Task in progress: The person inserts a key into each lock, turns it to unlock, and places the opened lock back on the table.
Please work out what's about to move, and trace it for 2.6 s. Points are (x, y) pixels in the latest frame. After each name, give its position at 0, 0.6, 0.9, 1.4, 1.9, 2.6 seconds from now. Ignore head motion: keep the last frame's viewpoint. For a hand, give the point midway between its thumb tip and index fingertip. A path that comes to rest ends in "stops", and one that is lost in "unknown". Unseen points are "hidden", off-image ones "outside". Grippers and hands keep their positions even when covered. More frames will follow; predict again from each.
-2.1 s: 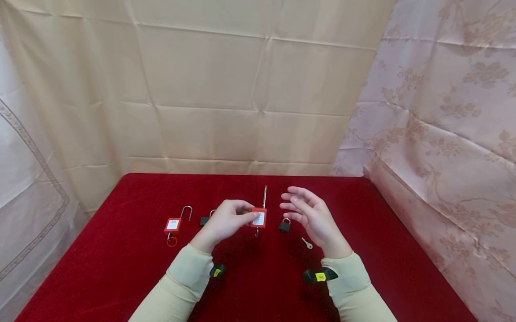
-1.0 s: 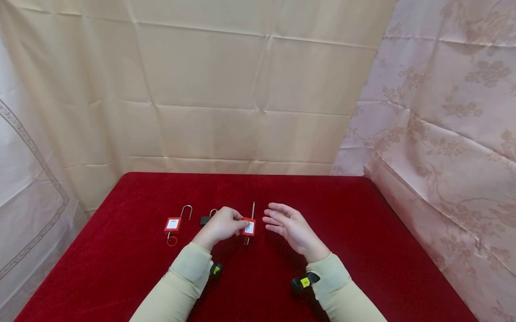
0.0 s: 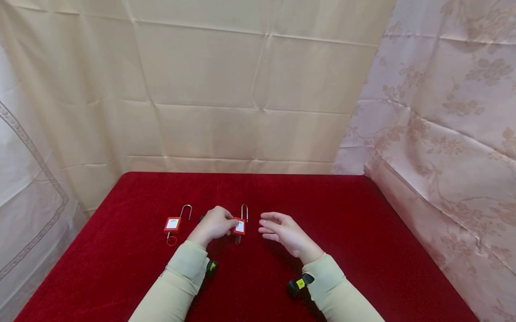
left hand: (238, 225) (231, 226) (230, 224) (230, 218) (234, 200) (232, 190)
right hand: (263, 219) (261, 221) (261, 222) (265, 217) (279, 203) (291, 195)

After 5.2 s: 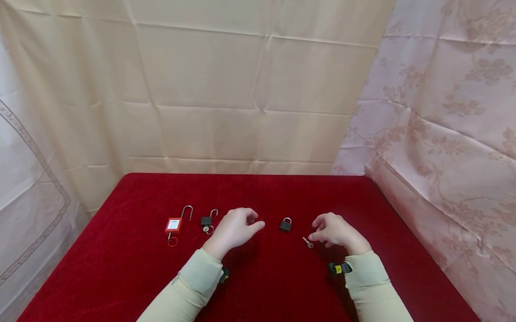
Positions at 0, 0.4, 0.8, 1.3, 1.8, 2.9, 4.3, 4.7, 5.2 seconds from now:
small silver key: (308, 243) (308, 243) (307, 242) (307, 242) (306, 241) (304, 231) (307, 202) (316, 194) (319, 196)
left hand: (261, 221) (263, 225) (265, 233) (265, 238) (265, 237) (263, 229) (261, 213) (270, 206) (280, 206)
right hand: (312, 233) (312, 240) (313, 245) (313, 247) (313, 247) (308, 238) (305, 209) (313, 199) (316, 200)

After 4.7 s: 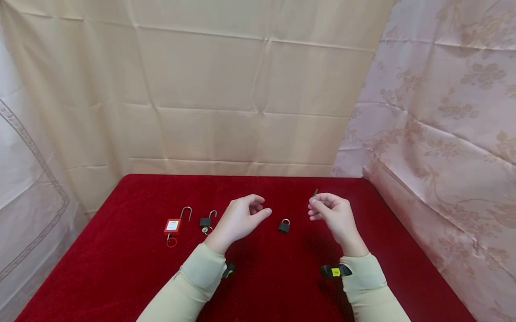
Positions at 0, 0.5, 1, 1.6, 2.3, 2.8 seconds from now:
small silver key: (314, 195) (317, 197) (319, 198) (316, 204) stops
left hand: (269, 207) (278, 207) (284, 213) (284, 225) (285, 229) (287, 228)

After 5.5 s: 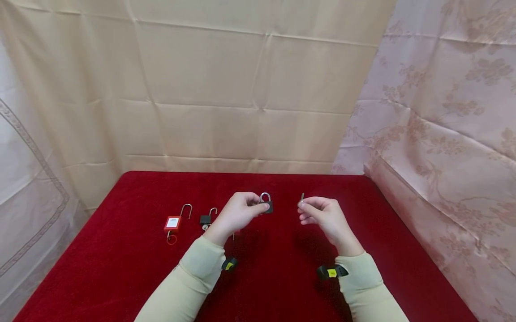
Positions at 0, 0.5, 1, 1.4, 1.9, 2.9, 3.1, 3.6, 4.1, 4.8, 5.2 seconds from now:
small silver key: (302, 199) (300, 201) (292, 204) (277, 214) (261, 225) (263, 224) stops
right hand: (300, 205) (298, 207) (291, 211) (277, 220) (262, 233) (265, 231) stops

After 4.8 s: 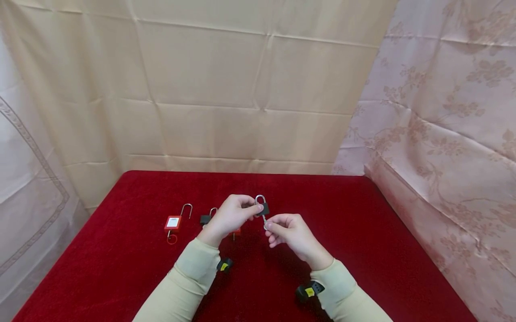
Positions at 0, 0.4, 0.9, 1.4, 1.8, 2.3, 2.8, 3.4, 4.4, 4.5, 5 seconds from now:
small black padlock: (263, 207) (263, 207) (258, 203) (253, 199) (252, 199) (258, 204) (262, 206) (264, 207) (264, 206) (264, 206) (260, 200)
small silver key: (265, 222) (266, 221) (268, 221) (271, 216) (270, 218) (267, 218) (266, 219) (267, 221) (267, 217) (267, 218) (262, 211)
left hand: (262, 210) (262, 210) (257, 205) (252, 201) (251, 202) (257, 206) (261, 208) (262, 210) (262, 208) (263, 209) (261, 202)
right hand: (266, 227) (267, 227) (269, 226) (272, 221) (271, 223) (267, 223) (266, 225) (266, 225) (267, 223) (267, 223) (263, 216)

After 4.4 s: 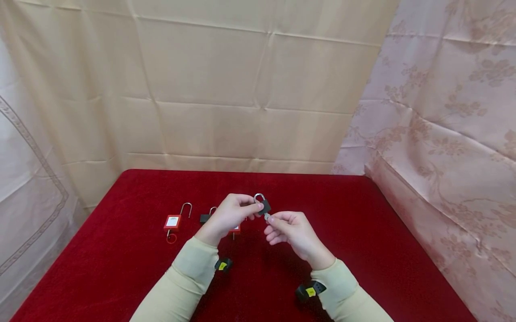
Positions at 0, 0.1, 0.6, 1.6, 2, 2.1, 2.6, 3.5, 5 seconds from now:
small black padlock: (264, 206) (264, 206) (260, 199) stops
right hand: (267, 222) (267, 222) (263, 215) (261, 213) (263, 212) (263, 213) (264, 214) (261, 213) (272, 207)

